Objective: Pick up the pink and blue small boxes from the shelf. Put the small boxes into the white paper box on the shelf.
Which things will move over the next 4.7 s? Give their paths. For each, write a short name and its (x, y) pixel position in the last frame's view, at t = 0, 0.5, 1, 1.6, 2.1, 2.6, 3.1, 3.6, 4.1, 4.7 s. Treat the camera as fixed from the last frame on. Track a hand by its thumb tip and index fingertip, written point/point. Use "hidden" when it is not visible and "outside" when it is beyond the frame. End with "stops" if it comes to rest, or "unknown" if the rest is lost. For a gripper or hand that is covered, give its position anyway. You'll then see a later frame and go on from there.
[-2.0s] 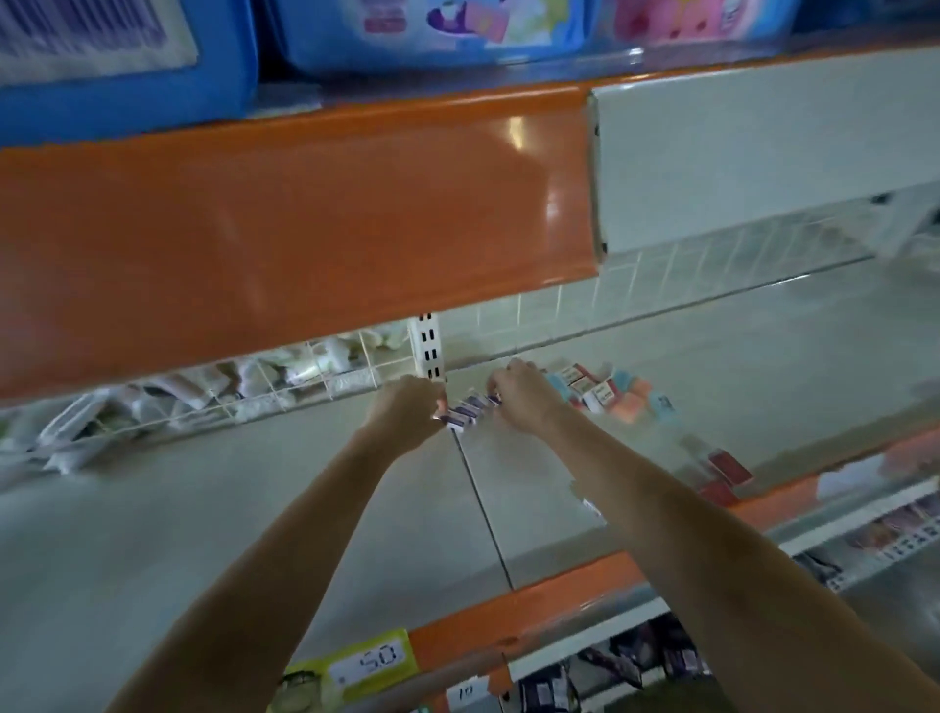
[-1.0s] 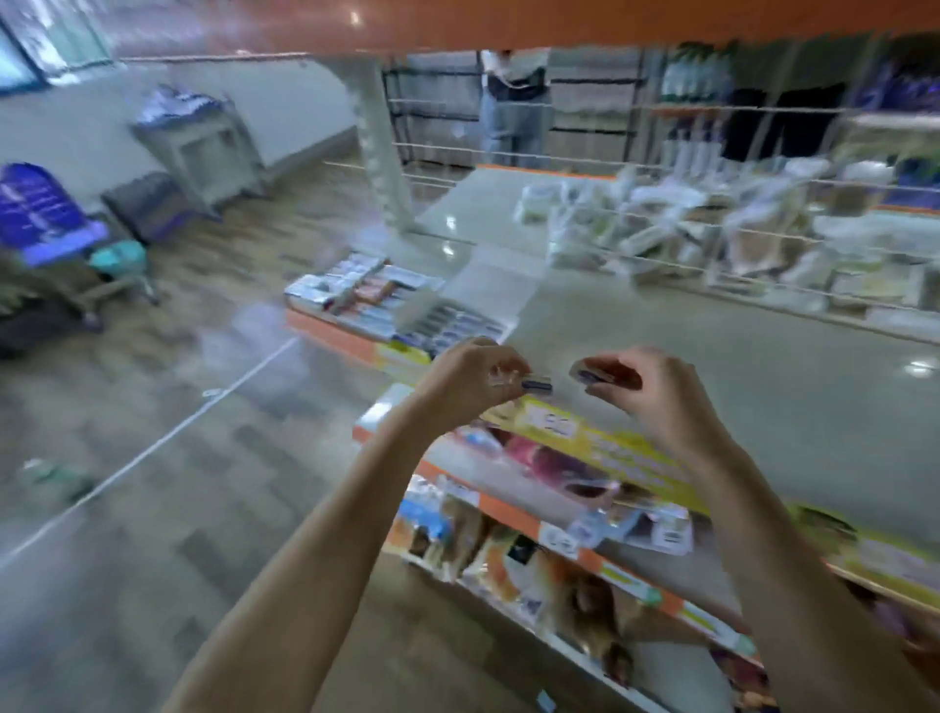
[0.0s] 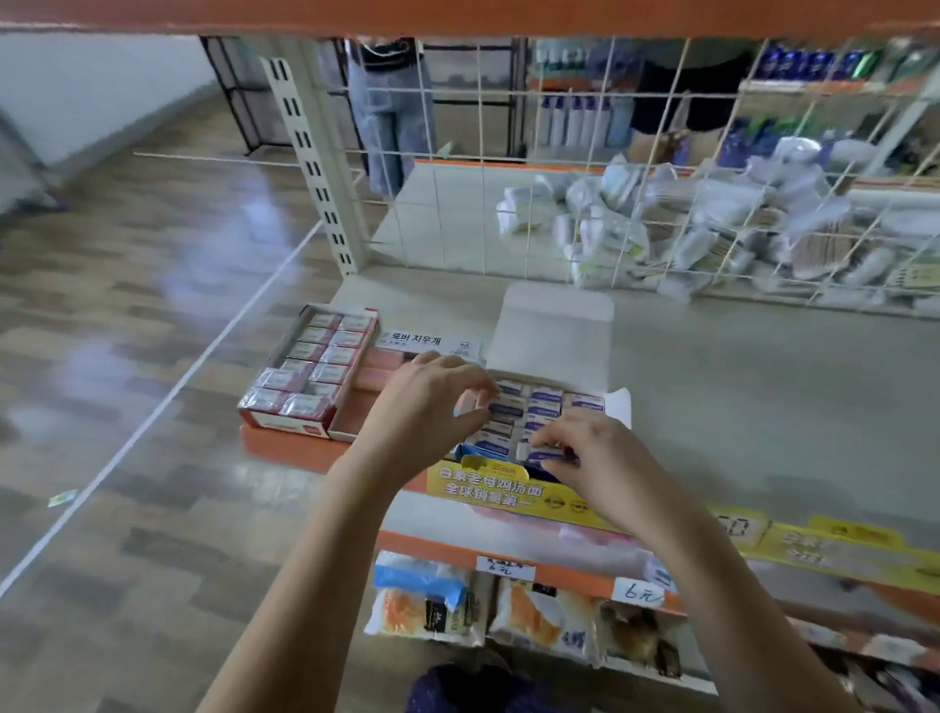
navy and white small box: (543, 453) (576, 464) hidden hidden hidden hidden hidden hidden hidden hidden
left hand: (490, 407)/(497, 385) (565, 439)/(569, 423) (581, 453)/(584, 435) (593, 465)/(594, 449) (590, 458)/(594, 446) (759, 390)/(762, 373) outside outside outside outside
right hand: (542, 452)/(528, 437) (632, 434)/(632, 406) (642, 451)/(647, 423) (633, 439)/(635, 420) (643, 442)/(642, 422) (749, 439)/(755, 404) outside outside outside outside

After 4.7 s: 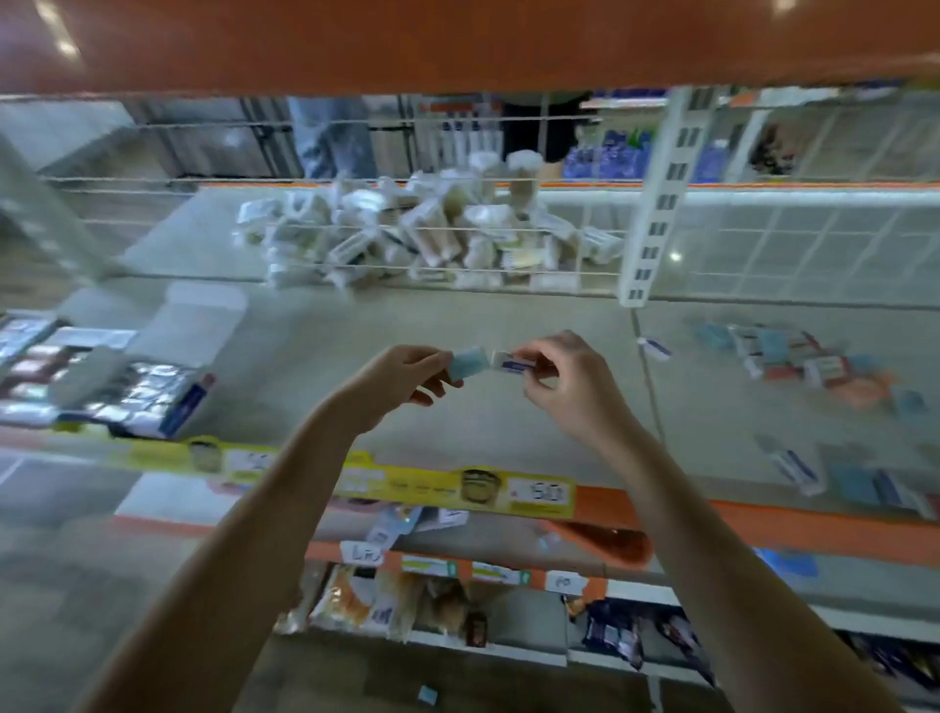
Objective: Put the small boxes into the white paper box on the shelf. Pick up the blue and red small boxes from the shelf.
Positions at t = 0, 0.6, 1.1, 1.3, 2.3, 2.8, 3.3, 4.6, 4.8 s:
light blue eraser: (467, 363) (40, 427) outside (19, 340) (13, 349) (60, 352) (52, 353) hidden hidden
navy and white small box: (514, 363) (127, 426) (92, 386) (97, 388) hidden hidden hidden hidden hidden
left hand: (448, 352)/(464, 369) (25, 419)/(42, 414) outside (17, 334)/(19, 330) (19, 338)/(42, 337) (66, 339)/(86, 333) (63, 350)/(86, 333) (641, 363)/(669, 341) (653, 348)/(670, 338)
right hand: (528, 373)/(517, 350) (141, 437)/(127, 411) (94, 385)/(95, 373) (92, 387)/(96, 374) (63, 335)/(78, 332) (84, 341)/(100, 331) (85, 339)/(101, 331) (750, 418)/(745, 383) (775, 372)/(771, 340)

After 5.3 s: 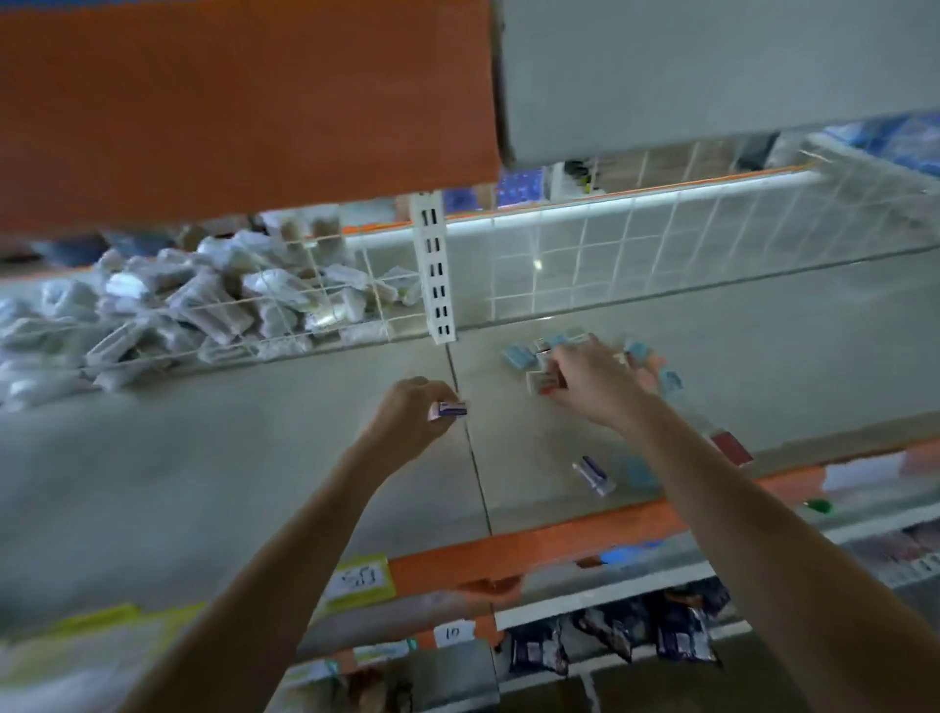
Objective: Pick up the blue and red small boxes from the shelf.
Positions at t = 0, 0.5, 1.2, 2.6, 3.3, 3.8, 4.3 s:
navy and white small box: (449, 410) (69, 563) outside outside outside hidden hidden
red and white small box: (542, 381) (173, 509) outside hidden hidden hidden hidden
left hand: (452, 415)/(455, 402) (62, 586)/(69, 557) outside outside outside outside (15, 565)/(74, 524)
right hand: (545, 378)/(552, 360) (174, 528)/(169, 492) outside outside outside outside (76, 558)/(116, 515)

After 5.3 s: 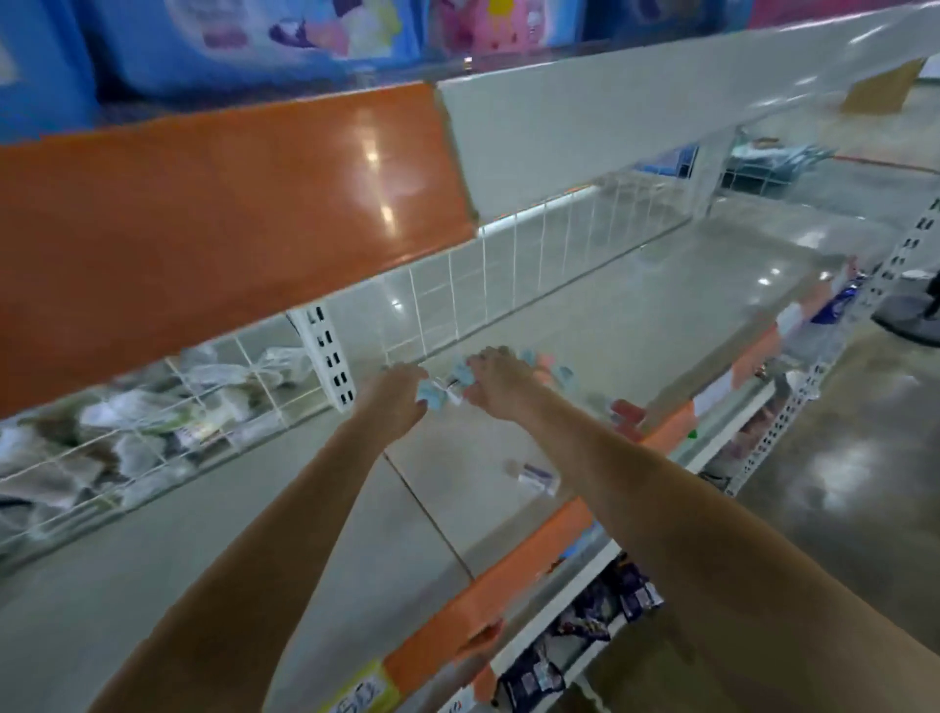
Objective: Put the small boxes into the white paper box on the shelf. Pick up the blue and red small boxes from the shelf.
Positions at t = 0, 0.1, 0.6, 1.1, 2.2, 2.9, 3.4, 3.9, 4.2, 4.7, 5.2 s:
light blue eraser: (430, 394) (433, 393) (369, 440) outside hidden hidden hidden hidden hidden hidden hidden
light blue eraser: (463, 373) (462, 373) (412, 404) outside outside outside outside outside stops
light blue eraser: hidden hidden hidden hidden hidden hidden hidden hidden hidden (559, 470) (574, 449)
left hand: (423, 398)/(422, 371) (426, 403)/(425, 373) (373, 446)/(357, 432) outside unknown
right hand: (465, 378)/(476, 355) (462, 379)/(473, 356) (414, 412)/(399, 387) outside outside outside outside outside outside (565, 532)/(571, 483) (561, 451)/(564, 425)

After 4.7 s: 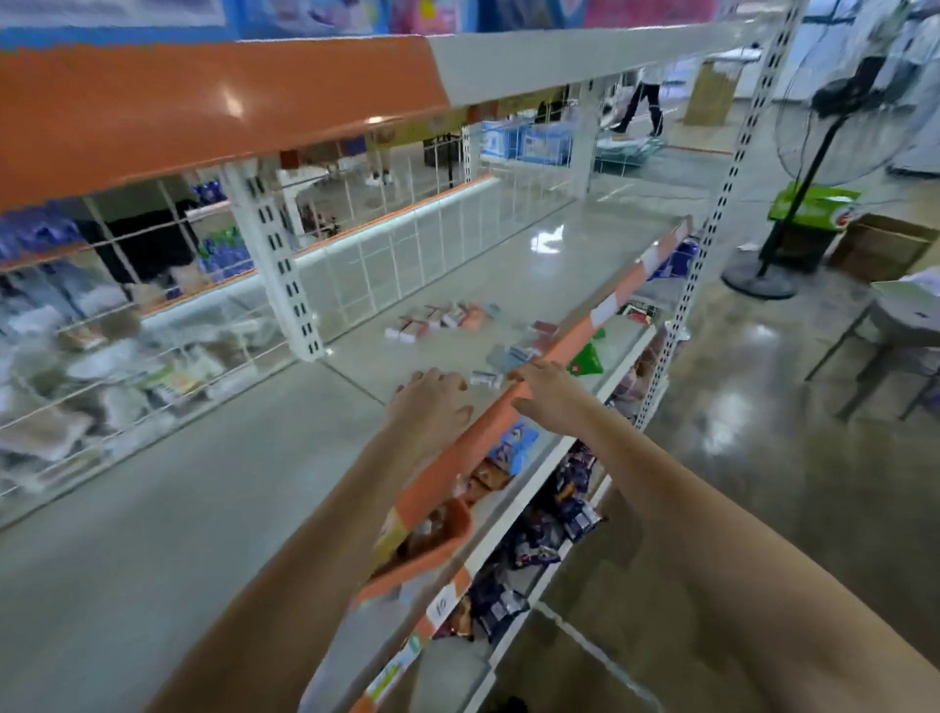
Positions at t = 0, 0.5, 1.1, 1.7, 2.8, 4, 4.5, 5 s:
red and white small box: (413, 331) (419, 336) (427, 343) outside hidden hidden hidden hidden
light blue eraser: (501, 359) (509, 354) (466, 359) outside hidden hidden hidden hidden
left hand: (469, 405)/(461, 383) (460, 318)/(446, 305) (412, 371)/(399, 351) outside unknown
right hand: (512, 399)/(511, 370) (500, 357)/(500, 343) (463, 368)/(440, 356) outside unknown

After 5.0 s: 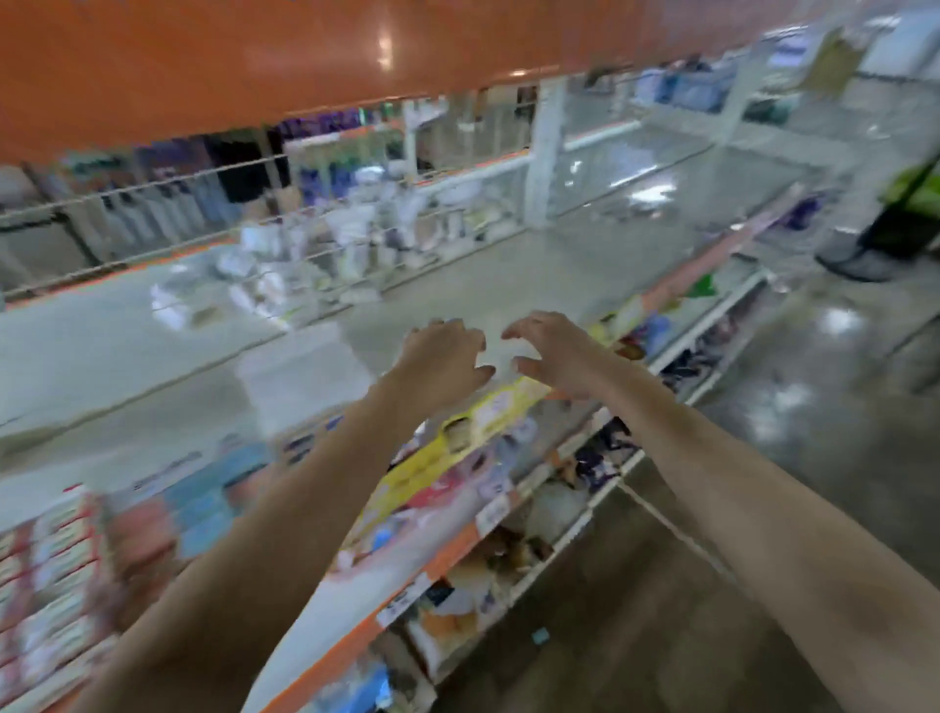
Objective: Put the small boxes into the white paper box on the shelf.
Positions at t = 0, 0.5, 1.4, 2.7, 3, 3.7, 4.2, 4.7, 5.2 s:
red and white small box: hidden hidden (617, 214) (460, 420) (338, 432) (325, 433) (119, 513) (51, 572) (31, 573)
navy and white small box: hidden hidden (678, 240) (470, 364) (383, 398) (390, 418) hidden hidden hidden
left hand: (491, 365)/(481, 339) (684, 301)/(667, 292) (619, 221)/(606, 213) (451, 444)/(426, 419) (336, 449)/(308, 423) (331, 453)/(318, 424) (125, 537)/(111, 497) (65, 570)/(68, 543) (67, 567)/(82, 558)
right hand: (513, 354)/(504, 328) (723, 294)/(717, 281) (673, 233)/(670, 230) (469, 369)/(457, 361) (376, 397)/(361, 388) (378, 423)/(372, 421) (295, 414)/(286, 407) (109, 550)/(107, 540) (100, 544)/(107, 533)

